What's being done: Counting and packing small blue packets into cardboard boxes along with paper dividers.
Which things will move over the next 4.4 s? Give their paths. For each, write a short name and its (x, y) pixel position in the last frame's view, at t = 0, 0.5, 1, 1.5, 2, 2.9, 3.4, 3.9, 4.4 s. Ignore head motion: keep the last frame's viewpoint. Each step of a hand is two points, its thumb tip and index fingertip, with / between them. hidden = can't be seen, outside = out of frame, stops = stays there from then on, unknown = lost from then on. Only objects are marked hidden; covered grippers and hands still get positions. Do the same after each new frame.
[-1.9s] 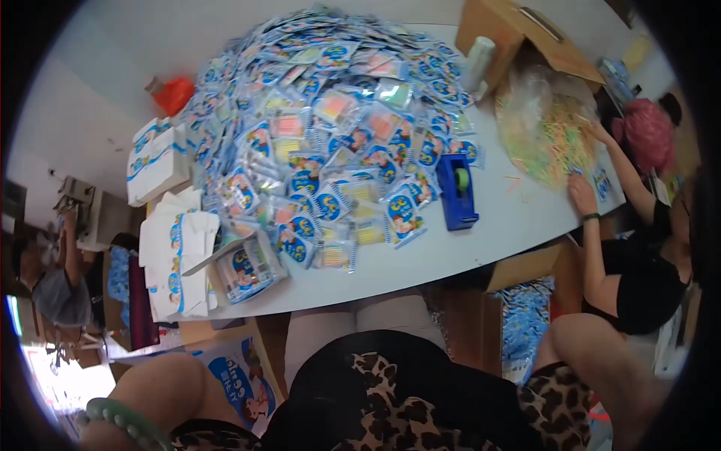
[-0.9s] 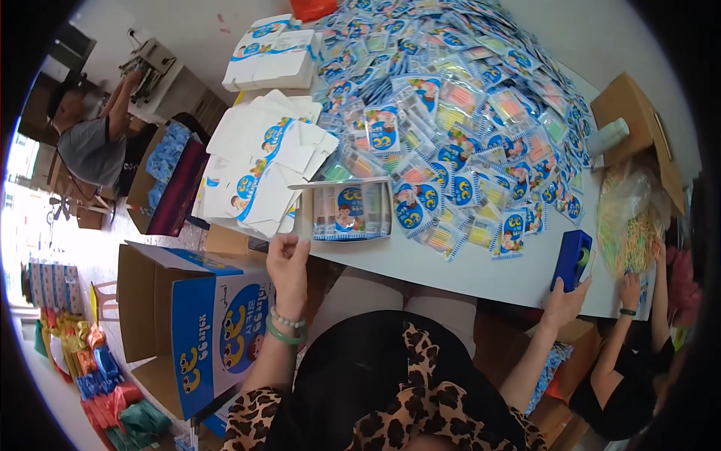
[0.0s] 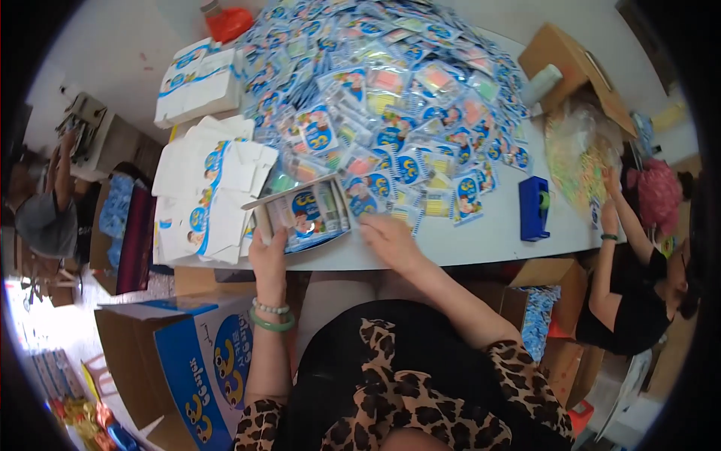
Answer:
small white and blue printed box: (304, 215) (331, 229) (335, 229) (338, 229) (337, 230) (340, 229) (332, 227) (304, 223) (301, 223)
bunch of blue candy packets: hidden hidden hidden hidden hidden hidden (384, 198) (394, 215) (374, 201)
left hand: (281, 229)/(276, 219) (310, 252)/(298, 236) (307, 248)/(307, 240) (307, 244)/(308, 237) (312, 255)/(304, 241) (317, 257)/(311, 246) (366, 260)/(362, 231) (314, 254)/(330, 231) (373, 287)/(375, 276)
right hand: (366, 227)/(363, 218) (357, 235)/(366, 218) (369, 223)/(374, 212) (343, 241)/(344, 223) (363, 225)/(352, 192) (356, 246)/(347, 218) (395, 213)/(395, 197) (407, 232)/(411, 218) (387, 206)/(382, 192)

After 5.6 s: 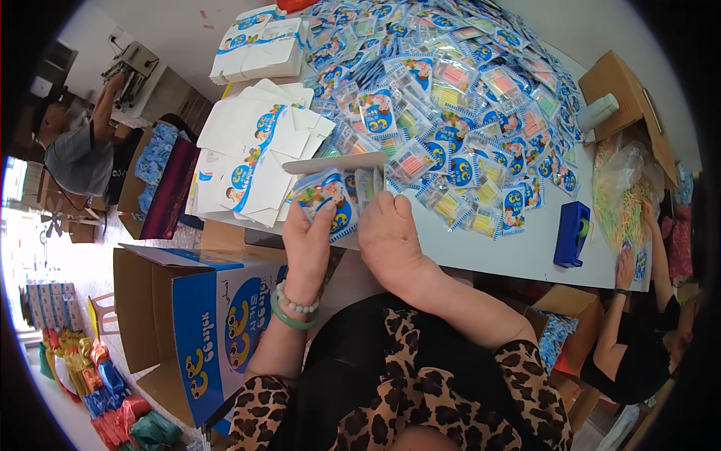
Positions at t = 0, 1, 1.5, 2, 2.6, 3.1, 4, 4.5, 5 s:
bunch of blue candy packets: (327, 203) (364, 188) hidden hidden hidden hidden hidden hidden hidden
bunch of blue packets with yellow candy: hidden hidden hidden hidden (480, 220) (483, 221) (513, 224) (467, 227) (322, 211)
left hand: (331, 204)/(327, 190) (376, 194)/(358, 190) (339, 204)/(330, 210) (348, 200)/(338, 199) (344, 202)/(332, 199) (420, 261)/(432, 248) (434, 229)/(437, 229) (447, 216)/(451, 206) (325, 207)/(325, 193)
right hand: (378, 233)/(379, 224) (402, 223)/(391, 205) (384, 216)/(382, 211) (363, 215)/(384, 208) (370, 222)/(373, 204) (481, 228)/(481, 215) (508, 231)/(517, 226) (481, 233)/(479, 211) (393, 230)/(388, 211)

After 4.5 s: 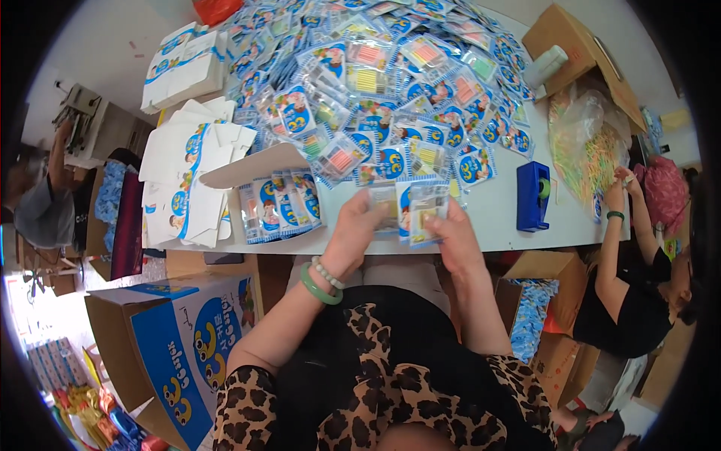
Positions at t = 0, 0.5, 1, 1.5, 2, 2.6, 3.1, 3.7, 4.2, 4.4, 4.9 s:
small white and blue printed box: (274, 202) (282, 197) (292, 187) (290, 188) (289, 189) (283, 196) (287, 193) (290, 194) (287, 199) (292, 199) (294, 197)
bunch of blue packets with yellow candy: (410, 211) (248, 225) (210, 249) (207, 255) (251, 194) hidden hidden hidden hidden hidden hidden
left hand: (387, 204)/(391, 192) (253, 220)/(252, 205) (208, 237)/(204, 224) (207, 243)/(206, 229) (265, 202)/(251, 197) (268, 201)/(248, 186) (279, 220)/(271, 203) (286, 216)/(285, 206) (306, 221)/(305, 193) (307, 222)/(307, 194) (289, 225)/(285, 204)
right hand: (428, 215)/(424, 192) (325, 230)/(316, 212) (276, 207)/(260, 211) (285, 204)/(279, 209) (307, 199)/(290, 202) (308, 190)/(286, 181) (310, 219)/(299, 208) (319, 214)/(306, 202) (324, 187)/(323, 162) (316, 189)/(316, 162) (311, 183)/(316, 164)

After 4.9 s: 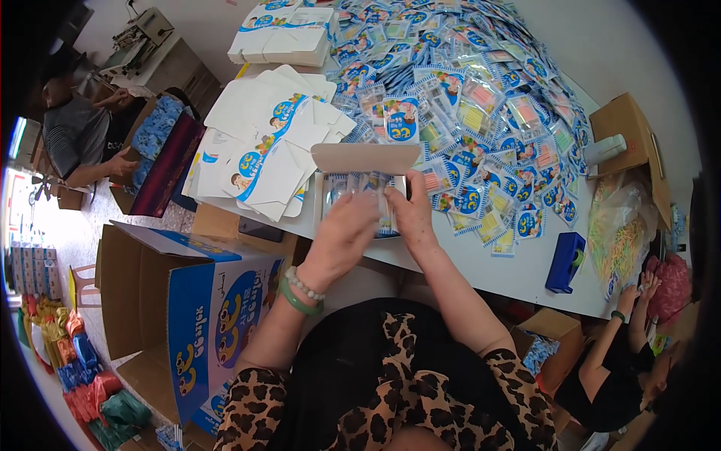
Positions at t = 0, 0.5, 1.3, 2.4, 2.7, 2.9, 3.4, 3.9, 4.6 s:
small white and blue printed box: (363, 197) (390, 220) (389, 220) (387, 219) (385, 219) (384, 218) (382, 229) (384, 226) (393, 203)
left hand: (367, 225)/(371, 205) (349, 213)/(349, 208) (352, 225)/(342, 206) (348, 219)/(339, 190) (349, 204)/(347, 185) (361, 205)/(352, 177) (361, 211)/(369, 189) (367, 270)/(385, 217) (380, 228)/(391, 200)
right hand: (388, 190)/(397, 174) (413, 213)/(416, 188) (411, 214)/(411, 193) (411, 215)/(411, 188) (411, 215)/(412, 188) (410, 214)/(411, 186) (406, 219)/(402, 206) (419, 218)/(408, 208) (418, 226)/(403, 208)

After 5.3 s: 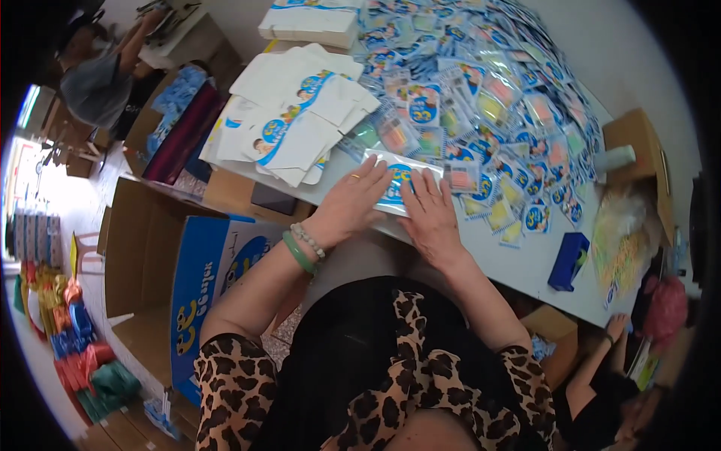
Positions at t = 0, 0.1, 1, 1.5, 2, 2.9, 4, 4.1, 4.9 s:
left hand: (381, 217)/(392, 179) (380, 215)/(392, 182) (373, 221)/(394, 196) (381, 240)/(396, 214) (390, 220)/(400, 182) (392, 215)/(404, 184) unknown
right hand: (405, 220)/(404, 187) (407, 221)/(403, 190) (418, 227)/(409, 204) (431, 225)/(420, 206) (458, 237)/(465, 218) (551, 280)/(565, 275) (558, 279)/(558, 278) (559, 280)/(558, 279) (555, 294)/(554, 296)

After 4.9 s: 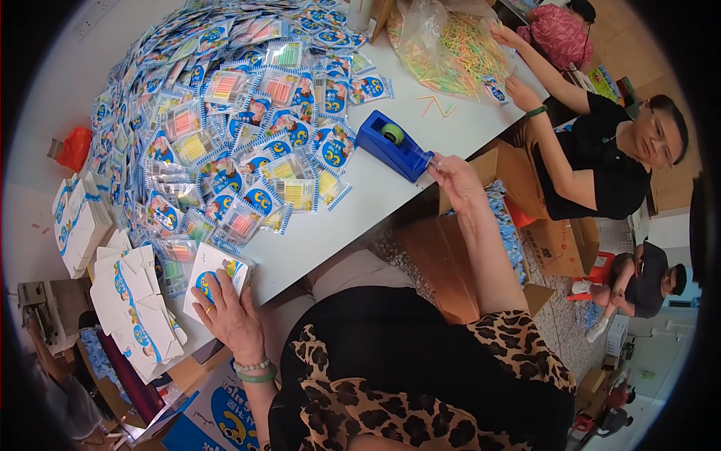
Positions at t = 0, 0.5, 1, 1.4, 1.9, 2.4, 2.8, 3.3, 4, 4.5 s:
small white and blue printed box: (216, 283) (218, 283) (218, 273) (216, 274) (217, 277) (217, 275) (219, 269) (195, 322) outside (231, 414)
left hand: (243, 290)/(218, 271) (237, 302)/(212, 281) (245, 286)/(218, 276) (246, 291)/(223, 278) (249, 300)/(234, 291) (249, 298)/(231, 285) (250, 278)/(203, 250) (207, 327)/(153, 286) outside/(181, 443) (237, 415)/(210, 398)
right hand: (438, 161)/(440, 162) (430, 166)/(429, 172) (420, 198)/(419, 198) (250, 284)/(253, 285) (244, 284)/(252, 277) (253, 280)/(258, 274) (268, 270)/(268, 268) (266, 260)/(268, 259) (255, 253)/(255, 252) (259, 256)/(260, 255)

